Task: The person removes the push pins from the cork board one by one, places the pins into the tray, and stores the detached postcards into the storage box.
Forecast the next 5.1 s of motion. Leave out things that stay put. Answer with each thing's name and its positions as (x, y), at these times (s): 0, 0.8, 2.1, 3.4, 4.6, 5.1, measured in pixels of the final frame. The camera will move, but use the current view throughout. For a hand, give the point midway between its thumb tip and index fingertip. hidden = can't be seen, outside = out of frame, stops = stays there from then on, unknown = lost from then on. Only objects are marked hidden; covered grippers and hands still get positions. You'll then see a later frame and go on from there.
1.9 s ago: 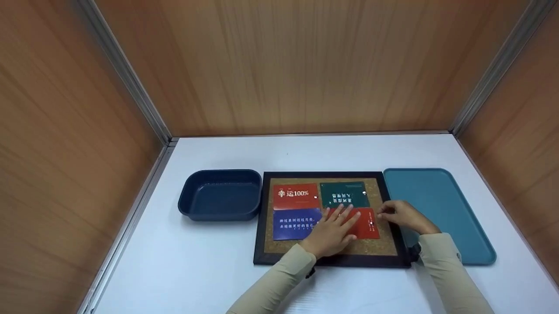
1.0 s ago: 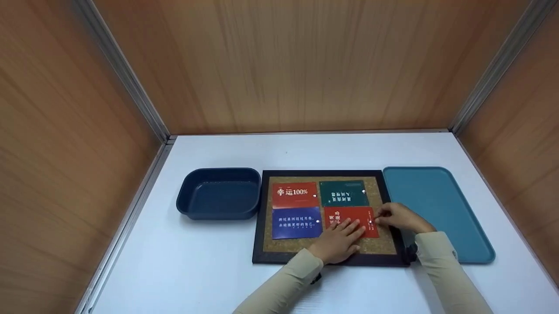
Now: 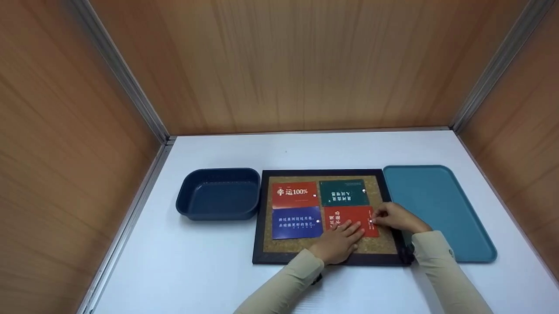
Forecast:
silver push pin: (370, 221) (371, 219) (372, 220) (371, 219) (385, 207) (398, 205)
right hand: (369, 222) (369, 221) (369, 222) (369, 222) (382, 208) (394, 204)

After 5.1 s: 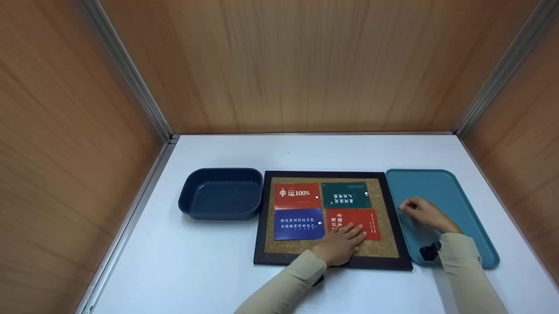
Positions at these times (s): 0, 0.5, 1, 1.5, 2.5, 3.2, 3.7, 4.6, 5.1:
silver push pin: (401, 208) (410, 207) (420, 210) (426, 212) (432, 214) stops
right hand: (396, 208) (407, 207) (417, 210) (425, 212) (432, 214) (432, 215) (432, 215) (441, 211) (437, 203)

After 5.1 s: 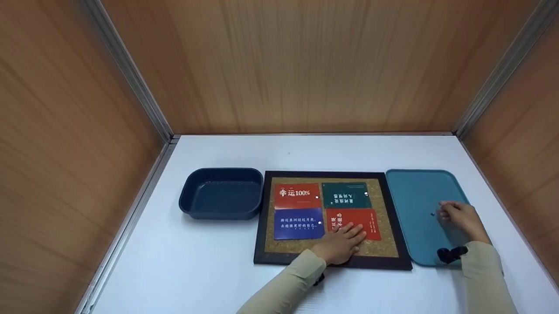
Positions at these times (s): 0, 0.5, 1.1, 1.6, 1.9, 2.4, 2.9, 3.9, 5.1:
right hand: (437, 204) (420, 200) (401, 202) (386, 207) (380, 209) (379, 210) (379, 208) (369, 216) (369, 220)

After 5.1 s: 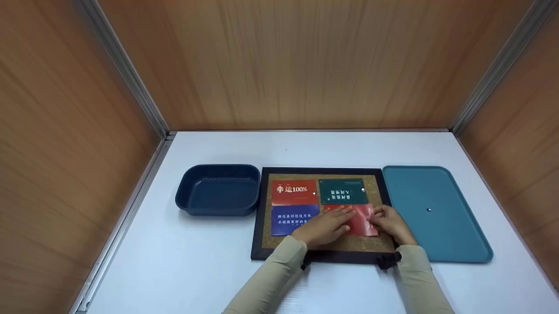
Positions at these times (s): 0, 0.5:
left hand: (350, 220) (325, 200)

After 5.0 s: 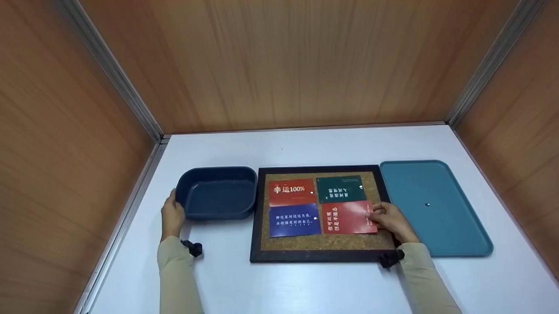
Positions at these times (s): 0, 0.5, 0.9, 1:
red postcard with two lines of white text: (348, 217) (348, 215) (342, 205) (339, 202)
right hand: (364, 213) (364, 210) (358, 199) (355, 196)

